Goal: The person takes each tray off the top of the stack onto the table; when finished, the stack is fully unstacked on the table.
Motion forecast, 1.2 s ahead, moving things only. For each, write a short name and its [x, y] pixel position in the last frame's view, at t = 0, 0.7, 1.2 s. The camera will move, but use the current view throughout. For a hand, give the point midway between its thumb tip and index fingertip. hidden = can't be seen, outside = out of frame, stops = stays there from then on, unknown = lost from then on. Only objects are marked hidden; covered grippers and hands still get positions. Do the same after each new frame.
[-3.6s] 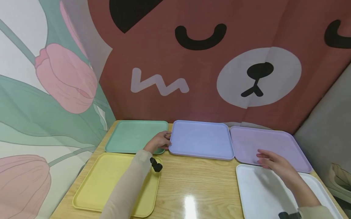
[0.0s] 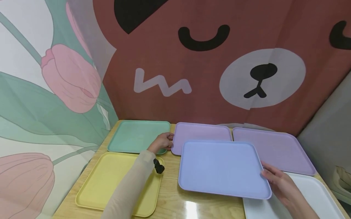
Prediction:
light blue tray: hidden [215, 187] [205, 190]

